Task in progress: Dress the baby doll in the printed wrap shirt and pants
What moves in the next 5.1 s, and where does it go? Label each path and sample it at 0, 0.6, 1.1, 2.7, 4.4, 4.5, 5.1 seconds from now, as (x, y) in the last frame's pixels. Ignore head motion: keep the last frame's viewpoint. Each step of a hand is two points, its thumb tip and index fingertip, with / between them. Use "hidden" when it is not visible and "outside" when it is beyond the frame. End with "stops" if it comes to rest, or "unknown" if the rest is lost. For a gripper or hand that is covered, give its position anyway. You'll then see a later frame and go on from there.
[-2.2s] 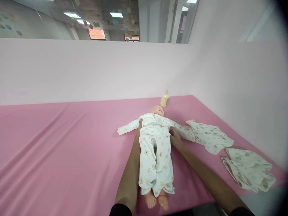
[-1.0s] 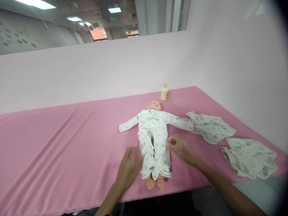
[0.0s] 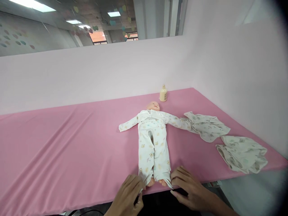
left hand: (140, 193)/(146, 191) (142, 117)/(140, 117) (137, 134)/(136, 136) (144, 134)/(144, 134) unknown
right hand: (177, 190)/(174, 190) (162, 116)/(161, 118) (166, 131)/(165, 131) (165, 133)/(165, 136) (152, 114)/(150, 111) (152, 113)/(151, 111) (154, 111)/(156, 113)

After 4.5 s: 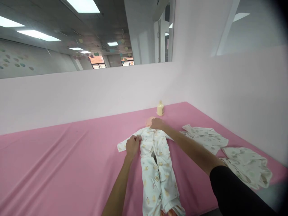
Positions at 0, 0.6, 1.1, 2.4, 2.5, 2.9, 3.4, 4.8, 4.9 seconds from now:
left hand: (141, 135)/(140, 141) (151, 127)/(153, 129) (150, 127)/(150, 129) (152, 134)/(154, 134) (153, 133)/(153, 136) (154, 132)/(152, 137) (152, 133)/(152, 137) (149, 131)/(148, 134) (148, 131)/(147, 135)
right hand: (152, 128)/(152, 126) (155, 126)/(157, 128) (160, 125)/(160, 126) (155, 132)/(157, 133) (155, 130)/(157, 132) (157, 133)/(158, 134) (158, 133)/(157, 134) (155, 138)/(155, 139) (155, 137)/(155, 138)

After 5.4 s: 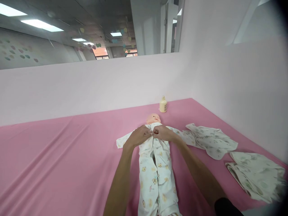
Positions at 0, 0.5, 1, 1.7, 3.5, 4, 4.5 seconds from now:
white wrap shirt with yellow print: (153, 135) (153, 135) (153, 135) (154, 136) (144, 135) (136, 141) hidden
left hand: (152, 134)/(148, 137) (150, 134)/(145, 138) (149, 135)/(148, 141) (147, 135)/(147, 139) (132, 129)/(129, 131) (128, 138)/(127, 138) unknown
right hand: (154, 135)/(157, 136) (155, 136)/(154, 136) (154, 137)/(154, 138) (154, 136)/(154, 137) (141, 140)/(135, 134) (144, 134)/(138, 130) (141, 133)/(138, 128)

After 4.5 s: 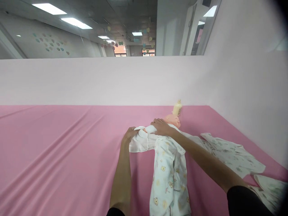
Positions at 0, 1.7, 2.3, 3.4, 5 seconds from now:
white wrap shirt with yellow print: hidden (185, 140) (189, 139) (196, 146) (194, 147)
right hand: (154, 132)/(152, 127) (200, 138)/(200, 141) (223, 140)/(224, 143) (211, 144)/(216, 149) (177, 135)/(175, 138)

